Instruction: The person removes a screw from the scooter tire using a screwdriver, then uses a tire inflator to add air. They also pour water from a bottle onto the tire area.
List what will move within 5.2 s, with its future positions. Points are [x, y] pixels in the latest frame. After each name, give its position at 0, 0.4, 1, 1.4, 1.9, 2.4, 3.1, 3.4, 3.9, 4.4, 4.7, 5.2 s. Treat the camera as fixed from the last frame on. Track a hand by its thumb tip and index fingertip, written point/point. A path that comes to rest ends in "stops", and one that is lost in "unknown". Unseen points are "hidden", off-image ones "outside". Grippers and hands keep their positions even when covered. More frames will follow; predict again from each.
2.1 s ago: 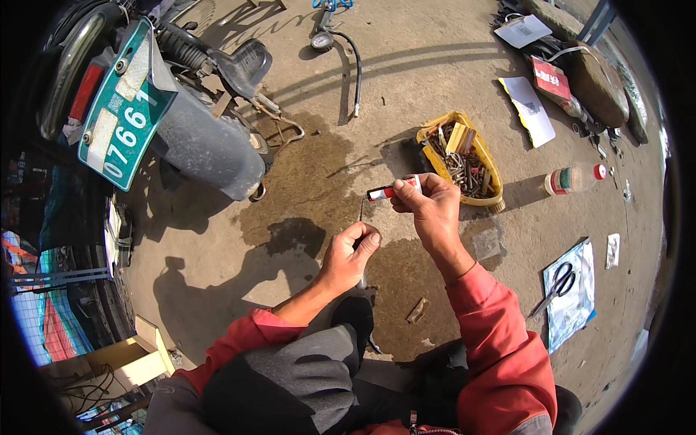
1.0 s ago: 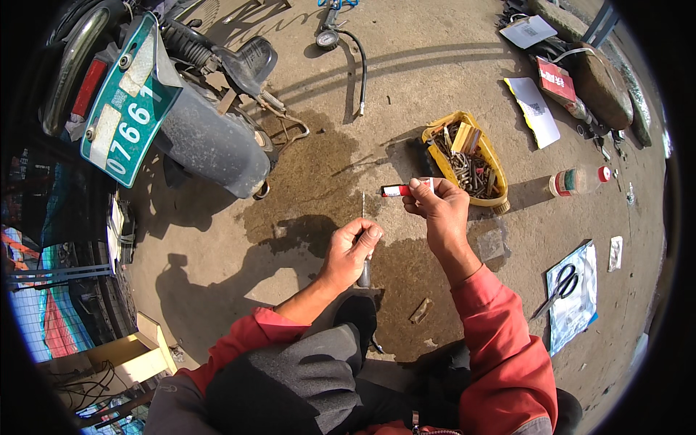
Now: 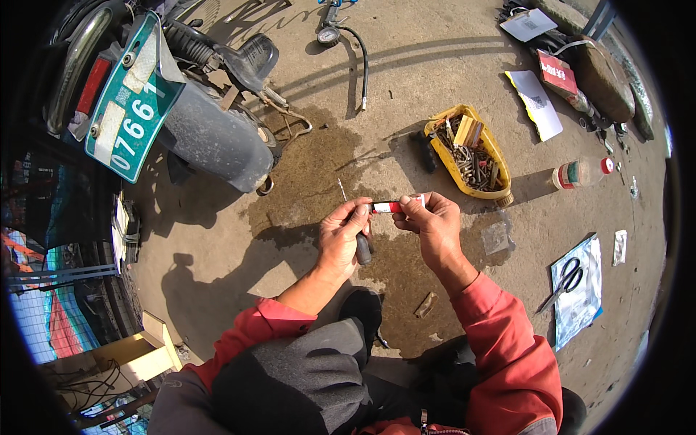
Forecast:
red and white glue tube: [395, 206] [395, 207] [396, 207] [399, 215] [484, 172] [477, 172] stops
black T-handle tire reamer: [358, 233] [356, 234] [355, 242] [362, 243] [373, 244] [314, 253] [336, 216] [408, 199] [386, 192] [326, 182] [297, 197] [288, 214]
left hand: [362, 209]/[369, 201] [370, 216]/[370, 197] [366, 210]/[371, 207] [372, 216]/[374, 213] [375, 212]/[383, 213] [305, 223]/[318, 222] [328, 205]/[337, 198] [366, 189]/[376, 189] [374, 240]/[381, 242] [268, 212]/[271, 215] [241, 200]/[247, 207] [257, 155]/[276, 164]
right hand: [406, 197]/[407, 204] [407, 196]/[406, 206] [410, 200]/[409, 208] [414, 208]/[412, 215] [483, 180]/[492, 164] [319, 277]/[316, 224] [318, 219]/[342, 188] [394, 206]/[404, 178] [369, 191]/[384, 167] [316, 186]/[327, 170] [291, 200]/[301, 184] [280, 216]/[287, 199]

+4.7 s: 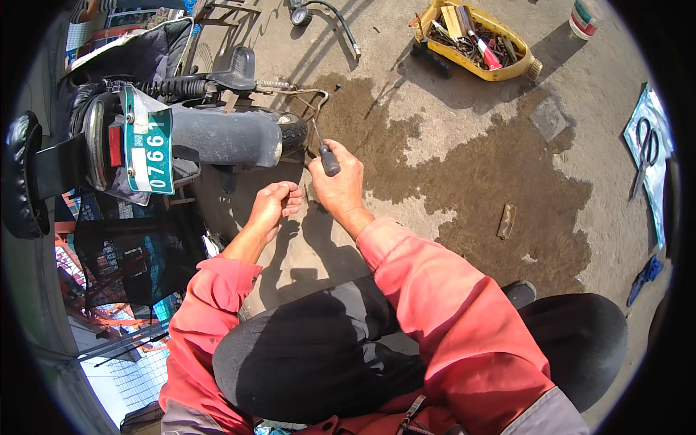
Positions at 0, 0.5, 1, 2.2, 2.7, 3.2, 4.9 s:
black T-handle tire reamer: [326, 154] [326, 174] [316, 181] [312, 182] [312, 182] [312, 179] [328, 167]
left hand: [288, 182]/[296, 186] [288, 140]/[309, 140] [279, 130]/[293, 121] [276, 131]/[290, 123] [274, 133]/[290, 123] [274, 134]/[291, 124] [285, 134]/[300, 121]
right hand: [321, 159]/[327, 142] [317, 177]/[321, 161] [309, 184]/[313, 167] [306, 183]/[308, 167] [305, 182]/[308, 167] [305, 179]/[306, 165] [312, 165]/[309, 163]

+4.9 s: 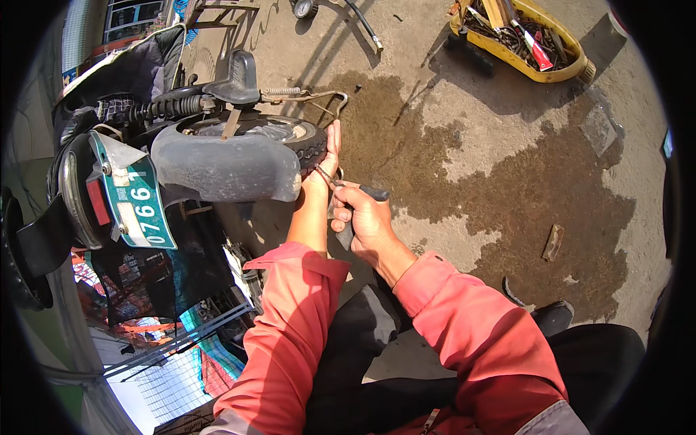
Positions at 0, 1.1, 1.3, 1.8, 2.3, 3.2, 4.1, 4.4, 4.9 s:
black T-handle tire reamer: [356, 190] [353, 178] [353, 194] [334, 195] [350, 195] [353, 186] [339, 204] [356, 178] [349, 191]
right hand: [336, 189]/[333, 187] [339, 180]/[335, 177] [346, 174]/[341, 175] [331, 195]/[332, 190] [340, 173]/[335, 177] [331, 191]/[328, 182] [356, 206]/[336, 168] [332, 184]/[334, 187] [364, 174]/[360, 174]

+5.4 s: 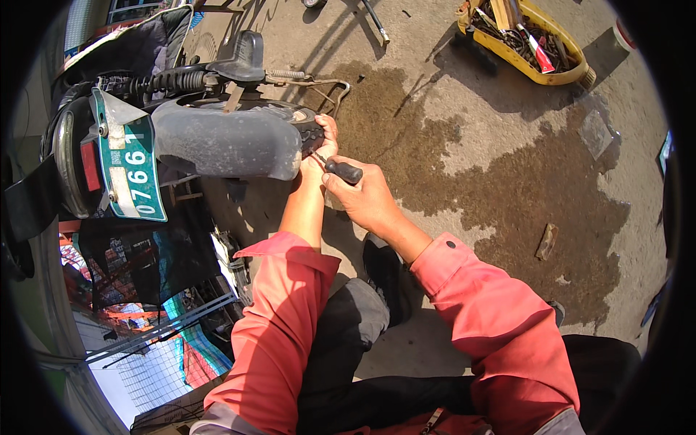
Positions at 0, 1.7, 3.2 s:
black T-handle tire reamer: [340, 170] [353, 173] [364, 172]
right hand: [328, 179]/[331, 178] [341, 176]/[335, 167] [347, 176]/[343, 165]

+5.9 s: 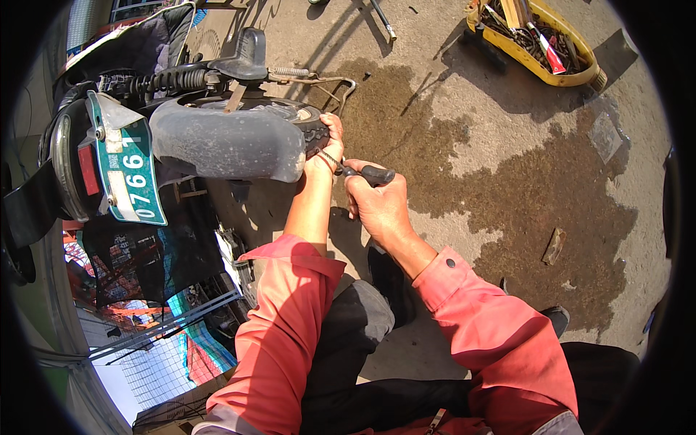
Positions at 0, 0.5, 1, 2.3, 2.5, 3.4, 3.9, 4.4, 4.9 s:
black T-handle tire reamer: [364, 174] [363, 176] [365, 176] [340, 191] [350, 183] [362, 187] [365, 170] [362, 180] [354, 170]
right hand: [350, 179]/[343, 166] [348, 179]/[343, 167] [346, 176]/[341, 167] [335, 187]/[335, 168] [335, 182]/[337, 164] [386, 186]/[390, 157] [344, 174]/[338, 165] [389, 158]/[400, 157] [336, 167]/[330, 164]

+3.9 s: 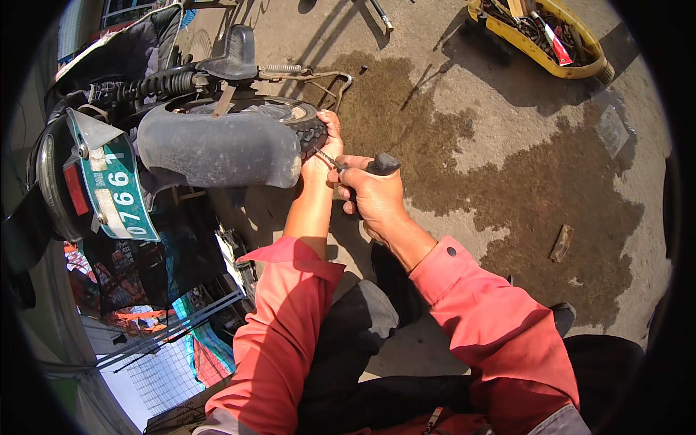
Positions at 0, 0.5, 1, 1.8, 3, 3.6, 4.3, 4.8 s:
black T-handle tire reamer: [365, 169] [362, 179] [354, 169] [341, 194] [340, 169] [343, 173] [349, 169] [340, 170]
right hand: [343, 174]/[337, 164] [390, 156]/[401, 154] [335, 168]/[328, 164] [348, 189]/[339, 153] [330, 168]/[326, 163] [362, 174]/[363, 146] [331, 153]/[330, 158] [330, 181]/[331, 177]

